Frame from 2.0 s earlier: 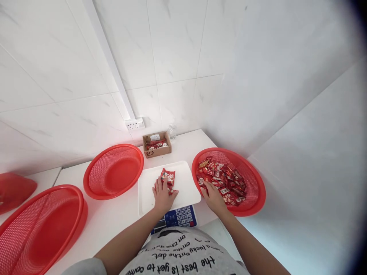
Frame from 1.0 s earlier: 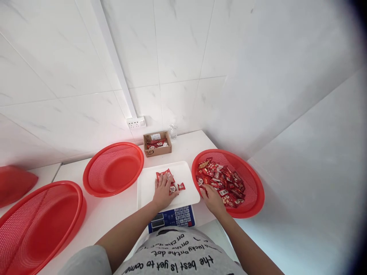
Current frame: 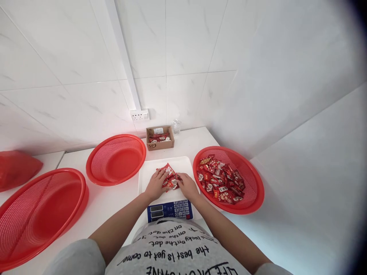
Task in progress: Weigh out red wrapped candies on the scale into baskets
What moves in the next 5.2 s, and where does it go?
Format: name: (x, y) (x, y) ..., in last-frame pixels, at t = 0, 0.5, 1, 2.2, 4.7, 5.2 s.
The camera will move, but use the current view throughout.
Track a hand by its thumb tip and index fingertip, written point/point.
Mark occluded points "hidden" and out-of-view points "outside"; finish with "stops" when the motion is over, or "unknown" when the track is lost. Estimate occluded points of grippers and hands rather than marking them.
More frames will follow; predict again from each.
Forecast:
left hand: (171, 188)/(169, 172) (170, 192)/(169, 177) (163, 180)/(161, 171) (173, 186)/(169, 166) unknown
right hand: (178, 180)/(175, 174) (179, 180)/(175, 175) (177, 188)/(174, 180) (177, 178)/(174, 179) unknown

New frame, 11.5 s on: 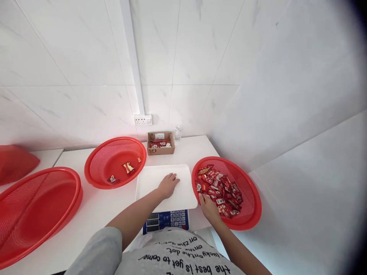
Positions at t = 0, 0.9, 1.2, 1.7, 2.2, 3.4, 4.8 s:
left hand: (174, 185)/(180, 182) (136, 177)/(133, 177) (113, 177)/(110, 178) (130, 178)/(132, 173) (156, 188)/(156, 179) (179, 194)/(177, 185) (166, 204)/(167, 194)
right hand: (200, 194)/(197, 198) (202, 194)/(200, 195) (202, 193)/(200, 195) (202, 192)/(200, 193) (209, 192)/(205, 188) (216, 185)/(215, 174) (189, 178)/(187, 174)

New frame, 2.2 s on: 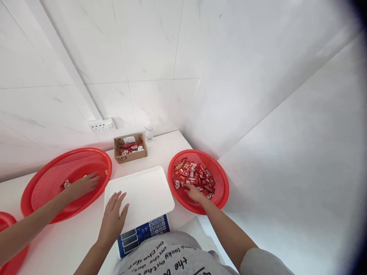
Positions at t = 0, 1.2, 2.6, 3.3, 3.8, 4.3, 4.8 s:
handful of red wrapped candies: hidden hidden (159, 189) (140, 196) (142, 194) (141, 195) (142, 199)
left hand: (127, 204)/(126, 194) (153, 204)/(150, 194) (140, 220)/(141, 207) (128, 208)/(133, 201) (137, 217)/(142, 212) (133, 220)/(137, 209) (132, 216)/(132, 202)
right hand: (186, 189)/(182, 185) (191, 180)/(190, 169) (161, 184)/(159, 180) (182, 189)/(181, 182) (189, 195)/(193, 182) (192, 184)/(195, 179) (150, 203)/(148, 188)

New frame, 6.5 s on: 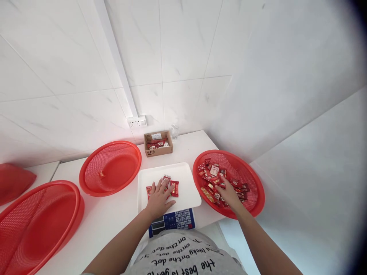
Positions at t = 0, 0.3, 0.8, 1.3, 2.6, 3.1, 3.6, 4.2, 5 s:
handful of red wrapped candies: (165, 188) (164, 189) (164, 190) (168, 191) (169, 189) (172, 184) (170, 178) (155, 172) (61, 184)
left hand: (173, 201)/(174, 185) (174, 198)/(173, 184) (161, 201)/(160, 187) (170, 206)/(168, 185) (171, 207)/(167, 184) (178, 189)/(173, 180) (170, 176)/(166, 175) (154, 171)/(152, 174) (75, 207)/(90, 189)
right hand: (216, 186)/(218, 177) (211, 188)/(210, 180) (171, 192)/(166, 182) (174, 193)/(167, 186) (202, 189)/(203, 183) (202, 189)/(202, 185) (202, 189)/(202, 184) (202, 190)/(201, 189) (202, 189)/(202, 190)

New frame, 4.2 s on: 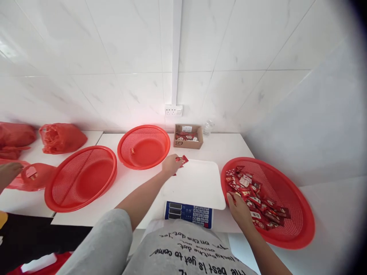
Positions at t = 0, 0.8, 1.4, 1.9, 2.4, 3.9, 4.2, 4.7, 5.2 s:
small red plastic basket: (144, 147) (144, 147) (137, 151) (99, 145) (107, 138) stops
large red plastic basket: (81, 178) (81, 178) (85, 204) (113, 197) (127, 176) (133, 165) stops
handful of red wrapped candies: (181, 161) (104, 149) (104, 149) (104, 149) (104, 149) (104, 149) hidden hidden hidden
left hand: (182, 160)/(178, 162) (113, 169)/(124, 159) (111, 172)/(118, 162) (100, 167)/(96, 159) (100, 177)/(94, 168) (172, 188)/(166, 173) (183, 190)/(176, 176) (204, 192)/(200, 179) (193, 192)/(189, 181)
right hand: (228, 194)/(226, 193) (228, 193)/(226, 194) (227, 192)/(227, 194) (227, 191)/(227, 194) (228, 191)/(227, 193) (246, 201)/(260, 192) (244, 217)/(250, 195) (260, 203)/(260, 196) (261, 202)/(265, 195)

